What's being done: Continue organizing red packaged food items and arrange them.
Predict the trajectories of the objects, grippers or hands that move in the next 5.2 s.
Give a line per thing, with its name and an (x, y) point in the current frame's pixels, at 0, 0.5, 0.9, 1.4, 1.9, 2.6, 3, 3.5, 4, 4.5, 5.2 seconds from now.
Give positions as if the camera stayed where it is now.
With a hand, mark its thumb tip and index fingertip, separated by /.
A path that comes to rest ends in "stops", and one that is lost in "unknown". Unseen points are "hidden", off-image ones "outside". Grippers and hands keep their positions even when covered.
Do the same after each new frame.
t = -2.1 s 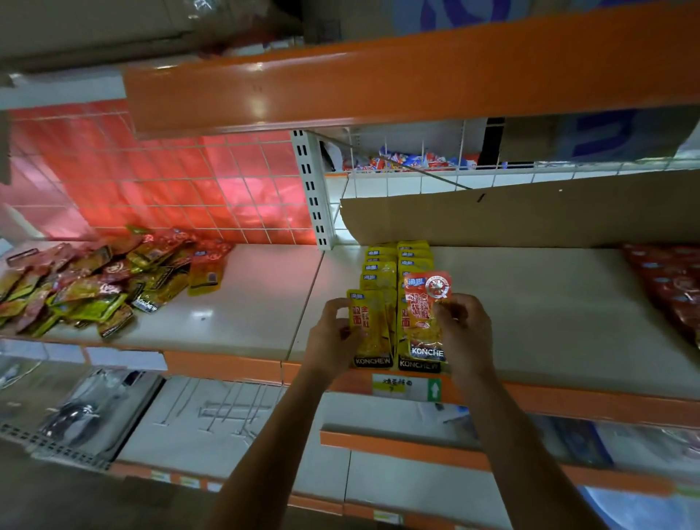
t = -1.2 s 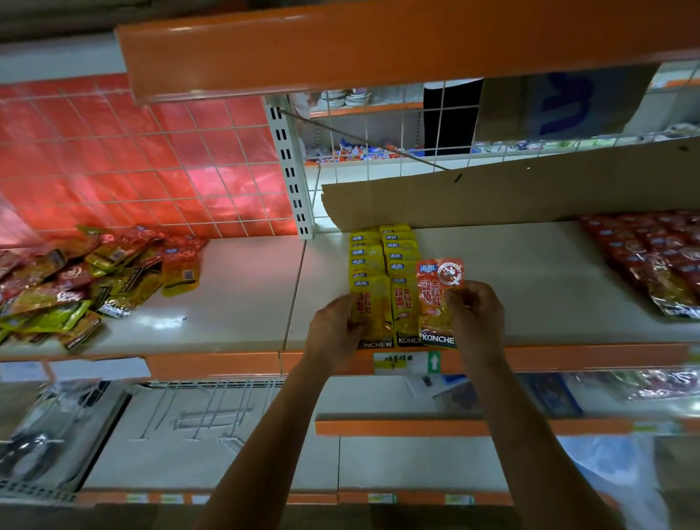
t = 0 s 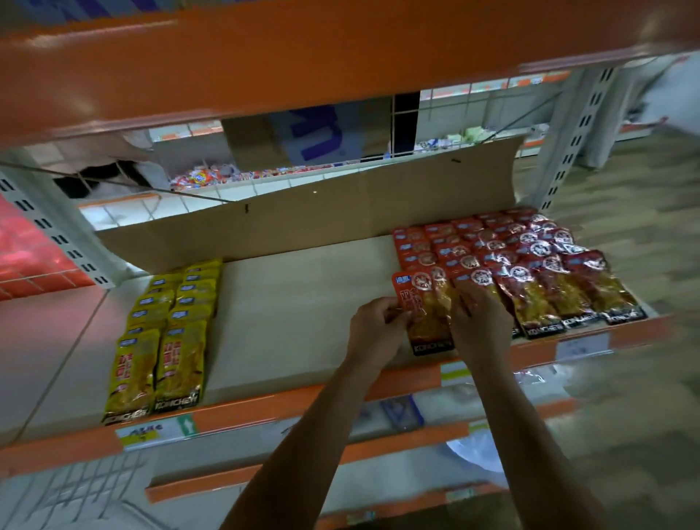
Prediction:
red snack packet: (424, 310) (442, 311) (442, 314) stops
red snack packet: hidden hidden hidden hidden hidden hidden hidden hidden (21, 309) (115, 307) (109, 296)
red snack packet: outside outside outside outside outside outside outside outside (50, 312) (147, 291) (137, 299)
left hand: (410, 311)/(410, 303) (435, 315)/(422, 301) (437, 314)/(416, 290) (353, 310)/(353, 300) (108, 377)/(107, 353) outside outside outside (4, 300)/(17, 298) (101, 311)/(108, 284) (94, 303)/(98, 280)
right hand: (456, 300)/(453, 283) (471, 299)/(465, 285) (462, 299)/(461, 286) (371, 308)/(366, 289) (131, 372)/(130, 356) outside outside outside (14, 310)/(64, 290) (129, 281)/(139, 284) (128, 291)/(135, 305)

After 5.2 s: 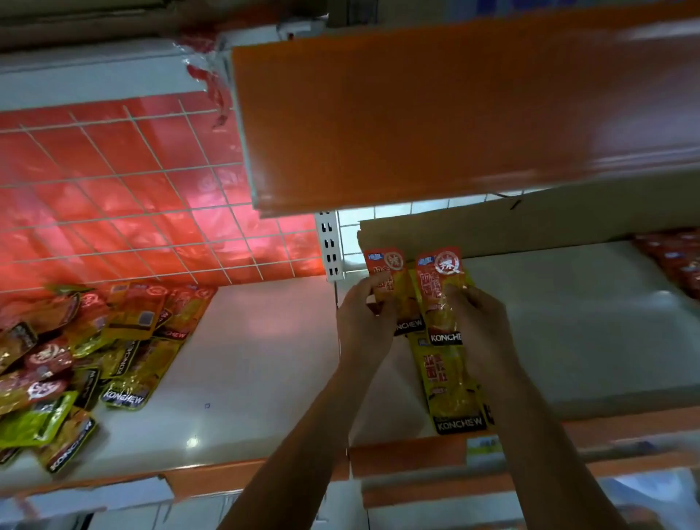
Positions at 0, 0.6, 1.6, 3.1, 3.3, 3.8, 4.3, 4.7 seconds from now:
red snack packet: (394, 291) (511, 297) (625, 265) (621, 247) stops
red snack packet: (442, 296) (563, 324) outside (641, 275) stops
left hand: (386, 297)/(389, 273) (512, 321)/(520, 282) (641, 279)/(634, 276) (654, 275)/(624, 268) (676, 283)/(632, 265) (676, 284)/(637, 262) (679, 283)/(635, 261) (635, 291)/(605, 262)
right hand: (445, 288)/(438, 303) (560, 330)/(560, 314) outside outside outside outside outside (669, 300)/(670, 275)

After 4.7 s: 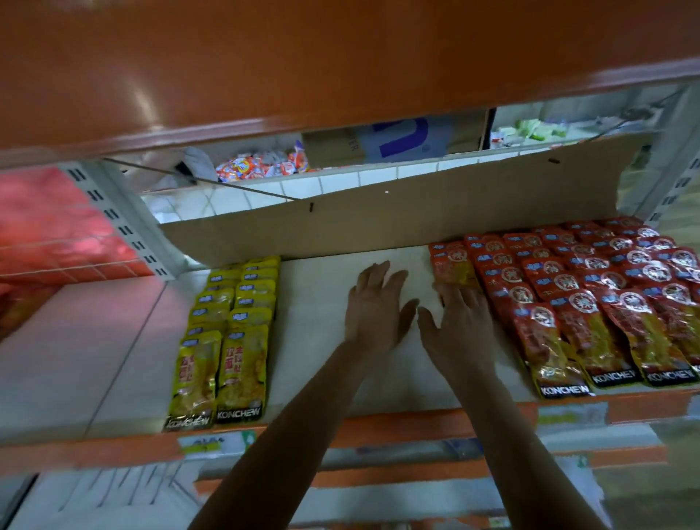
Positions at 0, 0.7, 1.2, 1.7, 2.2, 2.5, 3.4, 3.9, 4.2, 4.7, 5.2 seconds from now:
yellow snack packet: hidden hidden hidden hidden outside (35, 350) (180, 297) (179, 293) (166, 274) stops
yellow snack packet: hidden outside outside outside (39, 351) (83, 358) (192, 316) (196, 301) (178, 292) (189, 303) (195, 302)
left hand: (413, 295)/(398, 266) (88, 334)/(74, 311) outside outside outside (29, 363)/(30, 342) (180, 303)/(188, 296) (174, 292)/(179, 280) (177, 302)/(165, 276) (186, 303)/(184, 288) (183, 302)/(183, 289)
right hand: (421, 306)/(435, 281) (90, 350)/(99, 317) outside outside (49, 351)/(80, 341) (96, 355)/(126, 322) (194, 308)/(215, 274) (205, 299)/(219, 259) (182, 294)/(190, 269) (196, 299)/(207, 278) (187, 300)/(195, 278)

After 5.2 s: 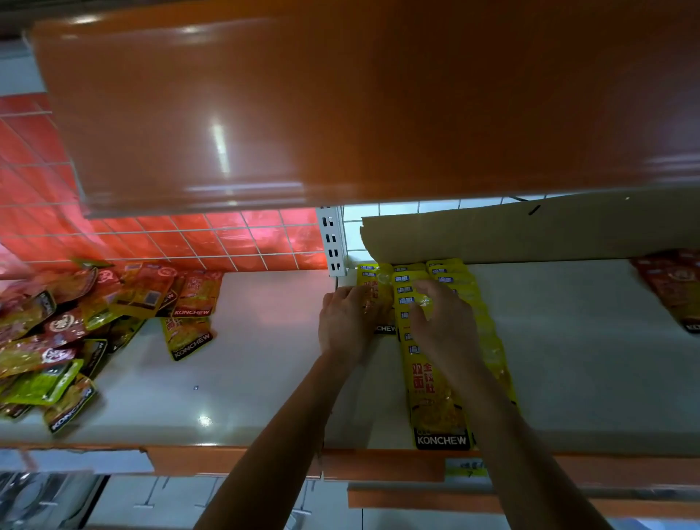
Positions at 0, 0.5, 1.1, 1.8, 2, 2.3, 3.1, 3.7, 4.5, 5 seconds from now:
yellow snack packet: (187, 335) (187, 335) (192, 332) (197, 328) (199, 329) (210, 331) (347, 310) (376, 317) stops
red snack packet: (197, 294) (197, 294) (201, 288) (227, 295) (240, 305) (257, 301) (423, 294) (455, 287) (508, 281) (632, 306)
left hand: (377, 302)/(367, 288) (284, 312)/(269, 291) (177, 331)/(172, 333) (199, 339)/(182, 334) (202, 337)/(198, 331) (211, 330)/(215, 325) (347, 316)/(346, 302) (377, 322)/(367, 303) (510, 281)/(506, 290) (617, 306)/(615, 295)
right hand: (413, 302)/(413, 279) (305, 318)/(304, 293) (176, 317)/(175, 296) (231, 304)/(229, 287) (223, 324)/(236, 305) (248, 315)/(266, 303) (420, 303)/(412, 288) (454, 299)/(445, 277) (494, 305)/(509, 279) (668, 300)/(664, 280)

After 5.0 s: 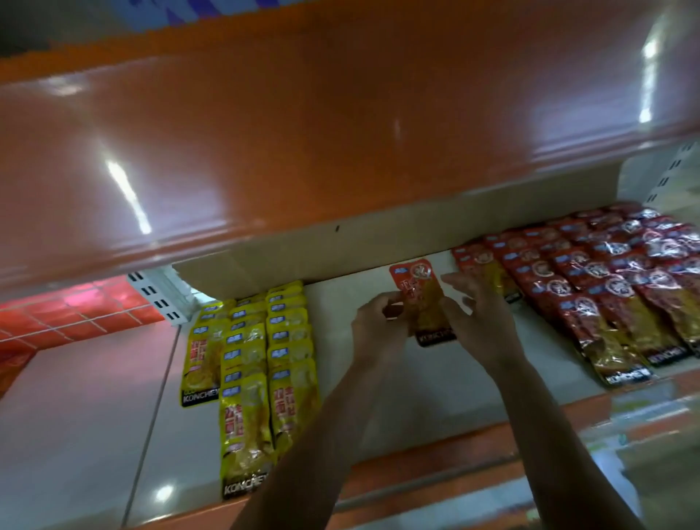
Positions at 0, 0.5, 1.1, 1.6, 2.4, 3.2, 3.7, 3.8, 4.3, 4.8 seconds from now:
red snack packet: (422, 302) (496, 295) (494, 290) (493, 290) (480, 278) (485, 276) (494, 294) stops
left hand: (411, 305)/(411, 293) (484, 294)/(477, 291) (490, 292)/(472, 293) (493, 292)/(474, 291) (469, 277)/(467, 262) (473, 276)/(468, 259) (404, 280)/(406, 269) (367, 284)/(364, 272) (113, 369)/(108, 344) outside
right hand: (439, 292)/(437, 274) (520, 292)/(512, 280) (521, 294)/(514, 273) (514, 294)/(510, 275) (481, 286)/(480, 273) (481, 290)/(484, 265) (415, 291)/(407, 266) (379, 298)/(370, 271) (131, 392)/(134, 350) outside

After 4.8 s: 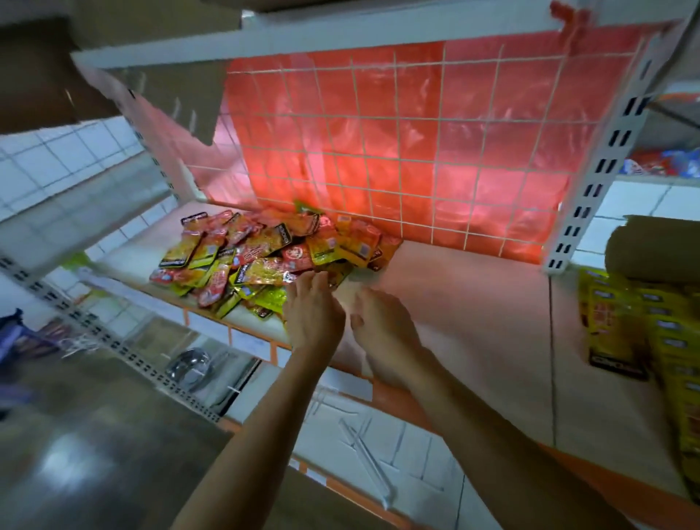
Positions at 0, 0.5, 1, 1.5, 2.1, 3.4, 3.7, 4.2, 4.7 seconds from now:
yellow snack packet: (269, 298) (321, 293) (381, 286) (500, 301) (597, 330) (626, 337) (622, 350) stops
red snack packet: (316, 316) (307, 308) (401, 283) (589, 315) outside outside outside outside outside
left hand: (324, 297)/(323, 276) (309, 297)/(292, 306) (404, 304)/(385, 285) (480, 318)/(483, 303) (582, 345)/(580, 332) (682, 364)/(660, 344) outside outside outside
right hand: (353, 309)/(355, 298) (319, 312)/(324, 307) (409, 310)/(407, 288) (562, 324)/(571, 306) outside outside outside outside outside

